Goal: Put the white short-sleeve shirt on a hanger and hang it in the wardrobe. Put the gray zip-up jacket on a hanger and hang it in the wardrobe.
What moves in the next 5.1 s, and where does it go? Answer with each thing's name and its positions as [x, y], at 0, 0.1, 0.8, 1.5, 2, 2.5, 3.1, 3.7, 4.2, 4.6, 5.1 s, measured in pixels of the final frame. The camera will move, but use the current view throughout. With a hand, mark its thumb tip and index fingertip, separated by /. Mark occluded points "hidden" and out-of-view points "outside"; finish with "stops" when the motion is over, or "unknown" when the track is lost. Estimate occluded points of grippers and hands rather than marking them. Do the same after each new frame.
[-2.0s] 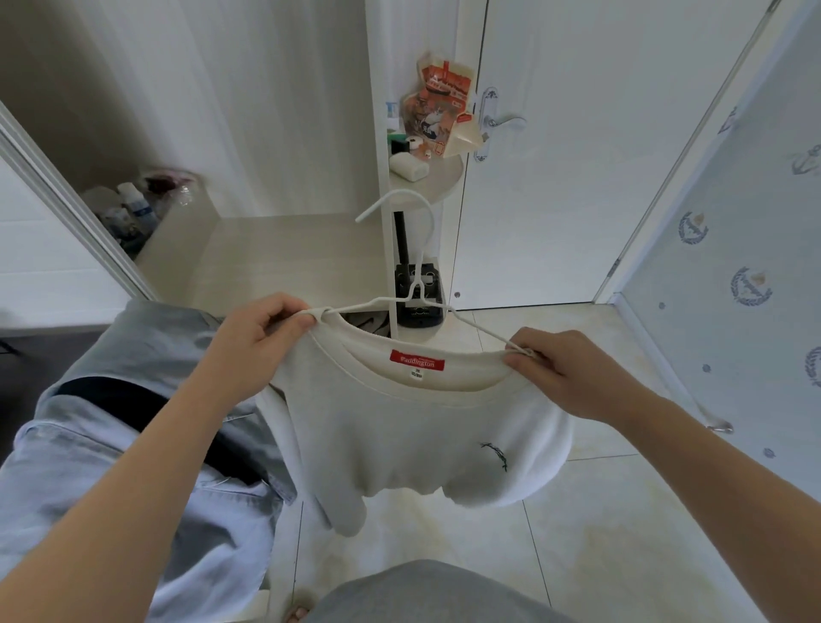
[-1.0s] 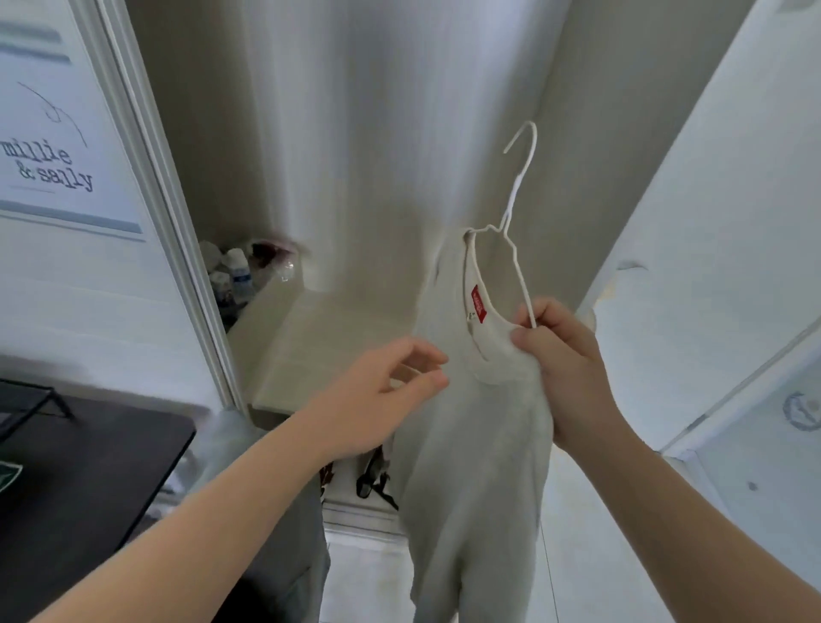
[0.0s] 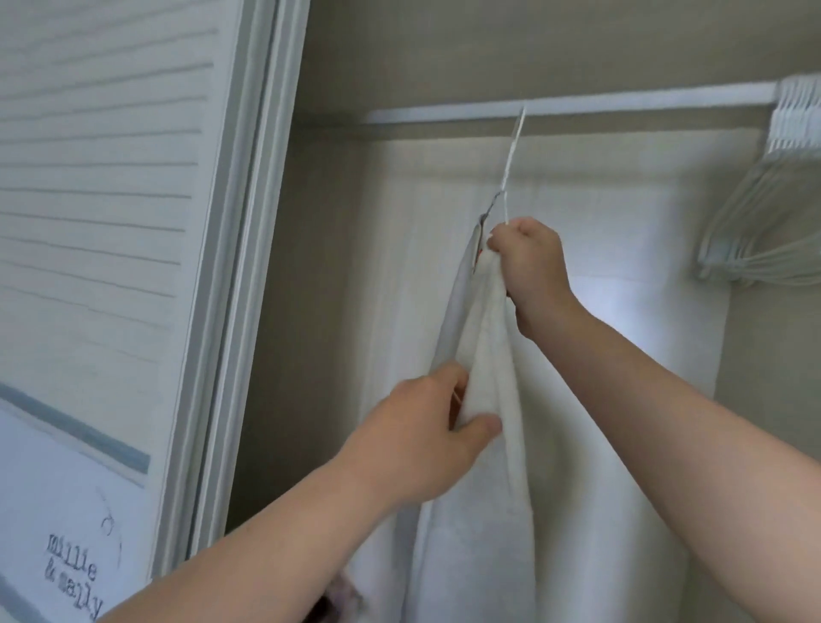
white short-sleeve shirt: [477, 495] [481, 441] [460, 357] [465, 355] [371, 341] [271, 329] [254, 357] [274, 402] [274, 402] hidden hidden
white wire hanger: [500, 195] [508, 168] [512, 163] [511, 159] [408, 160] [316, 164] [296, 175] [296, 175] hidden hidden hidden
left hand: [501, 413]/[459, 418] [508, 371]/[470, 379] [463, 323]/[461, 321] [496, 344]/[457, 330] [366, 332]/[373, 321] [280, 303]/[274, 285] [272, 298]/[264, 278] [317, 459]/[286, 397] unknown
right hand: [492, 240]/[502, 245] [494, 215]/[508, 218] [497, 191]/[497, 187] [494, 191]/[501, 196] [412, 212]/[411, 216] [313, 201]/[307, 203] [303, 228]/[306, 221] [312, 410]/[328, 354] unknown

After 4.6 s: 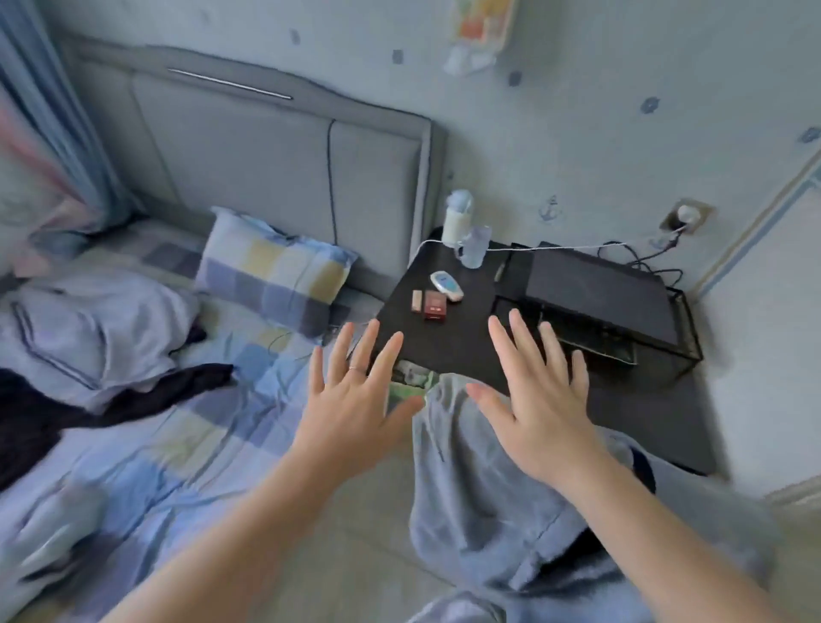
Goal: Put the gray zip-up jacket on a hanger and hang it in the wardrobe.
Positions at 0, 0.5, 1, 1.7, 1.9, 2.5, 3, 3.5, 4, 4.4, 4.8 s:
gray zip-up jacket: [96, 328] [96, 328] [96, 328] [96, 328] [96, 328] [101, 335] [82, 340] [77, 369] [72, 403] [82, 407] [105, 404]
left hand: [419, 393]/[397, 329] [165, 445]/[123, 416] [103, 350]/[62, 345] outside [5, 389]/outside [51, 381]/[28, 374] [46, 403]/[46, 401] [48, 476]/[41, 472] [19, 512]/[17, 511] [34, 420]/[32, 413] [63, 392]/[41, 390]
right hand: [478, 380]/[494, 316] [231, 398]/[242, 348] [161, 318]/[157, 288] [45, 351]/[47, 326] [59, 361]/[67, 341] [103, 374]/[98, 340] [98, 355]/[92, 353] [106, 408]/[110, 415] [99, 456]/[105, 462] [75, 391]/[75, 380] [58, 386]/[41, 372]

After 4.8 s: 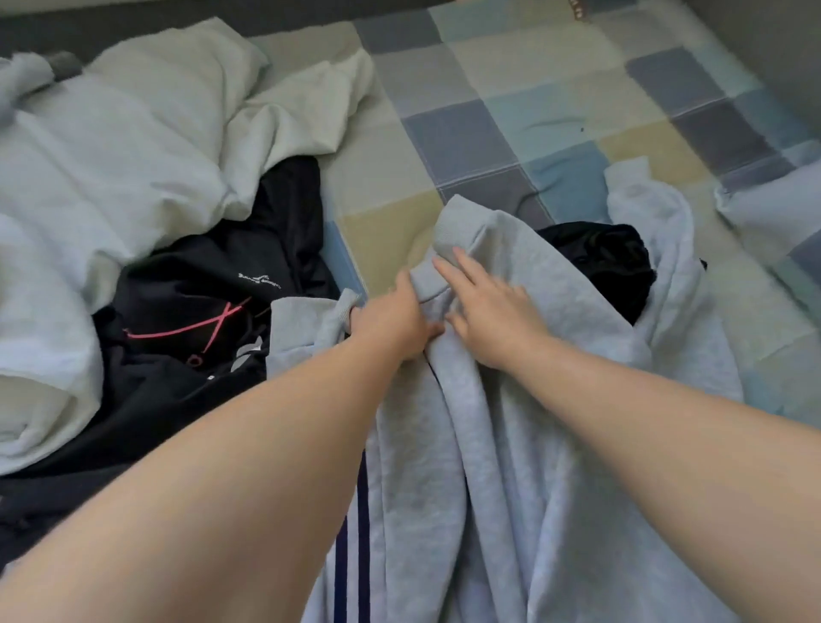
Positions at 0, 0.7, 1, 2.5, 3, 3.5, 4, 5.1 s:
gray zip-up jacket: [513, 437] [534, 523] outside hidden hidden hidden hidden hidden
left hand: [443, 318]/[407, 276] [457, 475]/[449, 470] outside unknown
right hand: [448, 308]/[438, 252] [544, 450]/[533, 428] outside unknown

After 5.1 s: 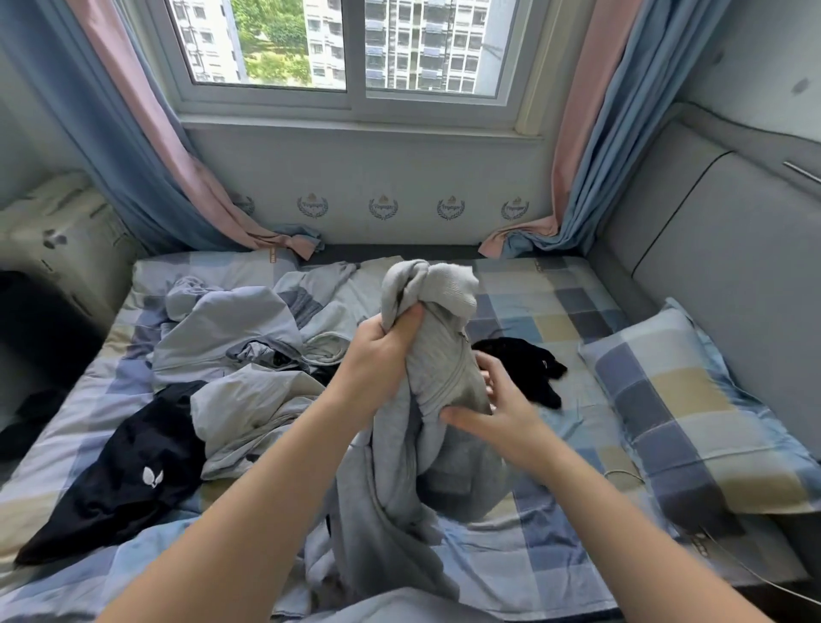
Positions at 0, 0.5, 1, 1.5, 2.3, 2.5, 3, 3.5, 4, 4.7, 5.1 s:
gray zip-up jacket: [410, 443] [431, 434] [492, 450] [488, 428] [387, 473] [389, 470] [405, 436] [487, 490] [453, 527] [435, 495] [454, 455]
left hand: [416, 306]/[436, 319] [386, 332]/[367, 335] [488, 420]/[462, 369] [457, 389]/[448, 396] [394, 316]/[403, 329] [390, 312]/[400, 328] [366, 305]/[389, 313] [478, 463]/[465, 449] [451, 466]/[441, 473] [423, 399]/[424, 374] [420, 420]/[410, 450]
right hand: [435, 415]/[454, 356] [499, 319]/[502, 317] [490, 298]/[479, 285] [520, 278]/[515, 268] [398, 421]/[409, 392] [437, 418]/[441, 411] [488, 408]/[496, 421] [496, 338]/[482, 368] [487, 341]/[482, 355] [471, 400]/[484, 407] [496, 349]/[490, 351]

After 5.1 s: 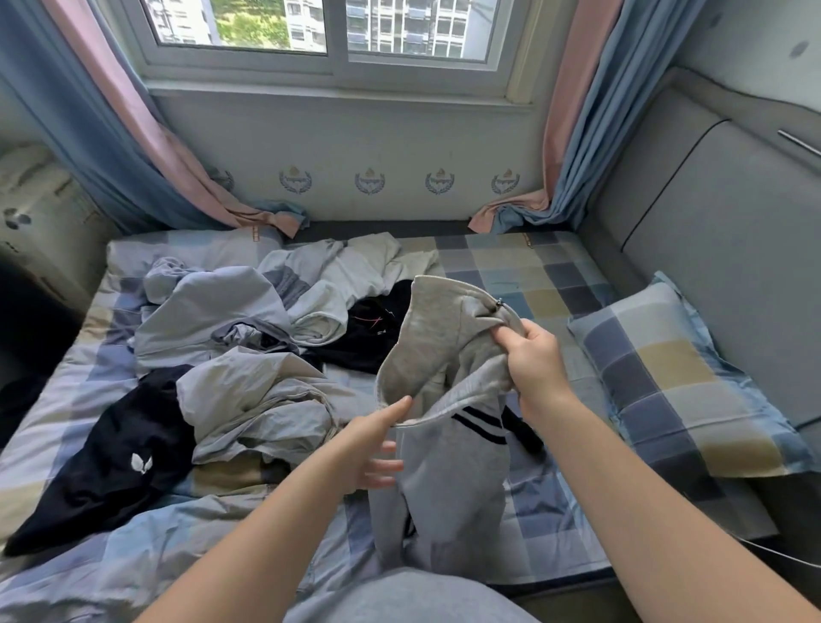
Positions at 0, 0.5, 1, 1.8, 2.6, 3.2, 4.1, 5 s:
gray zip-up jacket: [449, 437] [420, 435] [389, 452] [398, 471] [394, 480] [414, 479] [508, 615] hidden
left hand: [414, 402]/[403, 432] [388, 350]/[401, 348] [408, 342]/[421, 365] [361, 351]/[365, 377] [334, 380]/[356, 397] [364, 415]/[376, 421] [529, 521]/[544, 528] unknown
right hand: [491, 328]/[484, 331] [475, 430]/[471, 443] [424, 370]/[415, 336] [464, 386]/[473, 381] [490, 386]/[460, 391] [500, 365]/[468, 375] outside unknown

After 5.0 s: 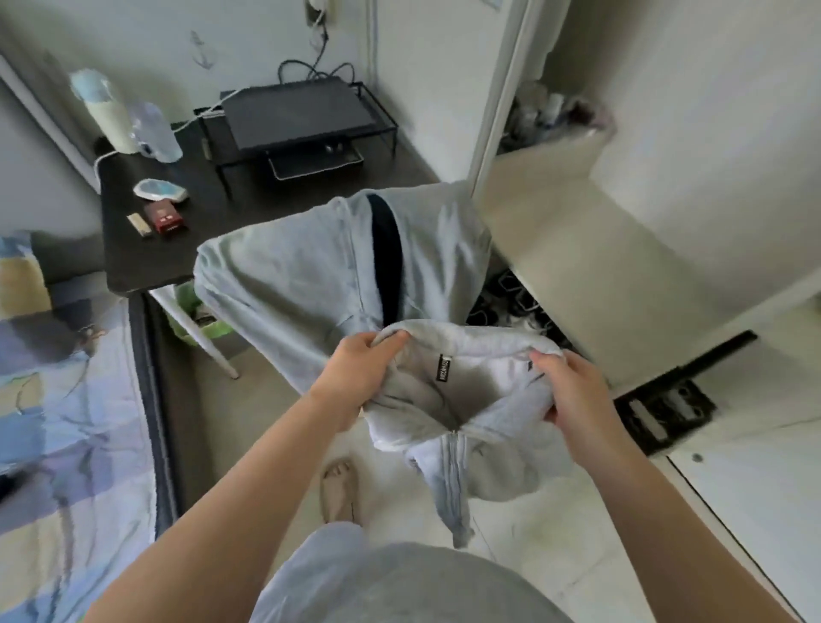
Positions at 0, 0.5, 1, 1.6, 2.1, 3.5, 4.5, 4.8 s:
gray zip-up jacket: [462, 430] [570, 276] [680, 51] outside outside outside [587, 340] [517, 477]
left hand: [413, 328]/[398, 359] [586, 123]/[573, 156] outside outside outside unknown
right hand: [530, 353]/[529, 373] [731, 170]/[712, 197] outside unknown

